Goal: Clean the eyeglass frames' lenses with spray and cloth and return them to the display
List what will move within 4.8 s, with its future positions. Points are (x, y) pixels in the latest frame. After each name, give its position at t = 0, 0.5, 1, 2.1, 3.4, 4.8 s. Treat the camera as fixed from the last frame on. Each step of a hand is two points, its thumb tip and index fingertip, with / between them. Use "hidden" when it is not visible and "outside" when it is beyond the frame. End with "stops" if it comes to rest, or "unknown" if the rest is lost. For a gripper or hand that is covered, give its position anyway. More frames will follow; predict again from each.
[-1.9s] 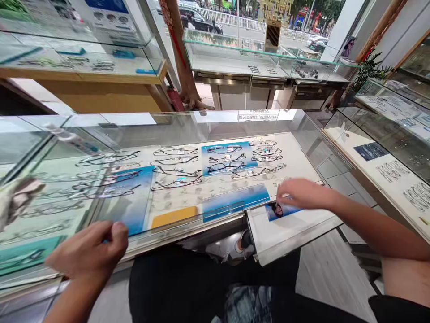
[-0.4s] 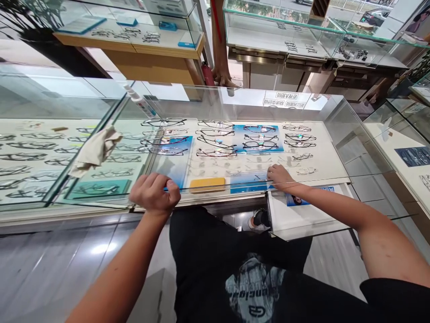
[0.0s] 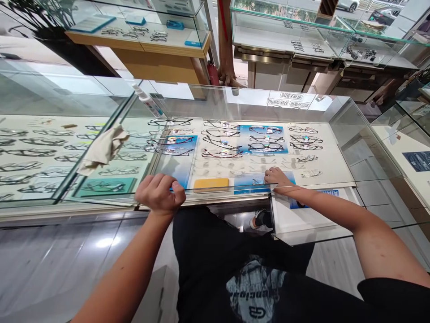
dark thin-rimmed eyeglasses: (306, 146) (306, 146) (303, 146) (297, 178) (274, 163) (277, 164)
right hand: (266, 181)/(266, 182) (299, 199)/(301, 203) (305, 146)/(303, 147) (300, 177)/(299, 181) (278, 160)/(276, 160) unknown

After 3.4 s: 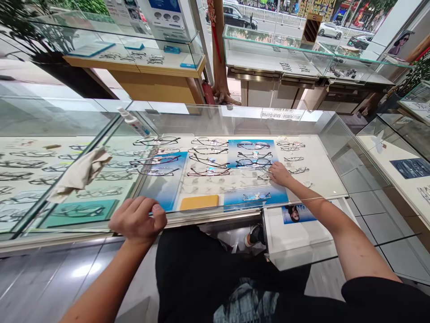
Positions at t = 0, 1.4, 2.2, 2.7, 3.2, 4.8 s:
brown wire eyeglasses: (291, 145) (291, 145) (294, 150) (299, 213) (271, 160) (260, 161)
left hand: (156, 204)/(156, 211) (156, 207)/(155, 213) (158, 203)/(158, 209) (157, 204)/(156, 212) (156, 206)/(155, 213) (148, 214)/(148, 218)

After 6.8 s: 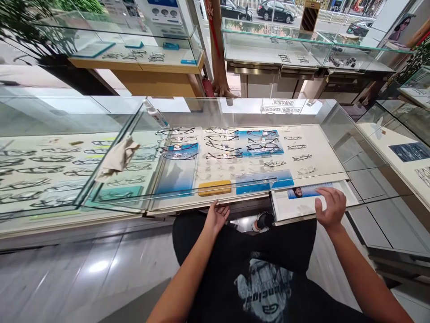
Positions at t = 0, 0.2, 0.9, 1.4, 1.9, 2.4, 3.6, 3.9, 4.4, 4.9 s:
white drawer with blue portrait card: (312, 202) (311, 198) (308, 188) stops
white drawer with black case: (212, 205) (212, 207) (214, 215) (212, 216) (211, 217) (209, 229) (213, 224) stops
black-rimmed eyeglasses: (263, 147) (263, 147) (263, 147) (260, 149) (236, 212) (234, 183) (247, 166) stops
left hand: (219, 200)/(220, 205) (221, 200)/(220, 205) (226, 227)/(223, 228) (215, 226)/(216, 222) (210, 234)/(206, 235) (211, 247)/(189, 263) (210, 238)/(197, 250) (209, 235)/(196, 247) (206, 237)/(198, 243) (258, 149)/(256, 152)
right hand: (318, 198)/(316, 191) (313, 185)/(312, 178) (283, 155)/(280, 152) (266, 147)/(264, 149) (244, 205)/(246, 203) (240, 185)/(239, 184) (248, 172)/(246, 173) (245, 217)/(243, 220) (304, 158)/(304, 153) (302, 161)/(303, 155)

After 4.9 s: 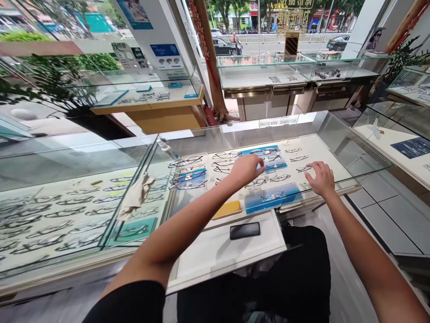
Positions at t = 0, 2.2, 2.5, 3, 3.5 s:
dark narrow eyeglasses: (267, 159) hidden (256, 170) stops

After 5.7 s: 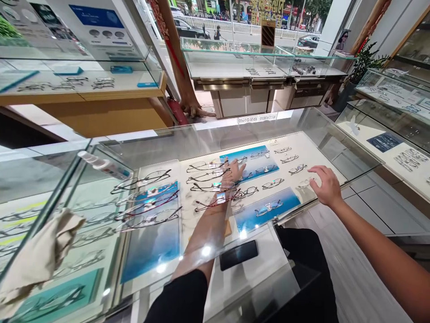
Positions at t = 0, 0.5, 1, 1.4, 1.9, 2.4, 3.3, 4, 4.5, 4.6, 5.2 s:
red-rimmed eyeglasses: (217, 203) (217, 203) (217, 203) (217, 203) (217, 203) (220, 192) (205, 299) (198, 214) (196, 206) (196, 199) (208, 212)
right hand: (310, 177)/(307, 172) (311, 178)/(307, 172) (310, 178)/(306, 172) (309, 176)/(305, 169) (293, 171)/(290, 170) (224, 186)/(224, 186) (224, 277)/(229, 282) (203, 212)/(203, 215) (201, 198)/(201, 199) (203, 193)/(204, 195) (211, 210)/(213, 211)

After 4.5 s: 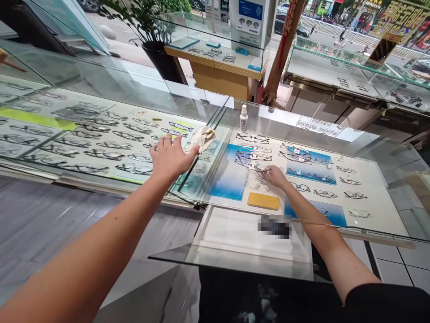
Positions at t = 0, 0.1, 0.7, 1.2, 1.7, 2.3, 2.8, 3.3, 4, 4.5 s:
red-rimmed eyeglasses: (259, 176) (260, 171) (261, 185) stops
right hand: (262, 172)/(262, 173) (265, 170)/(263, 171) (263, 185)/(263, 187) (263, 187)/(263, 190) (263, 185)/(264, 185) (264, 181)/(265, 181) (254, 185)/(257, 187) (234, 270)/(263, 263) (299, 153)/(299, 146) (294, 157)/(294, 149)

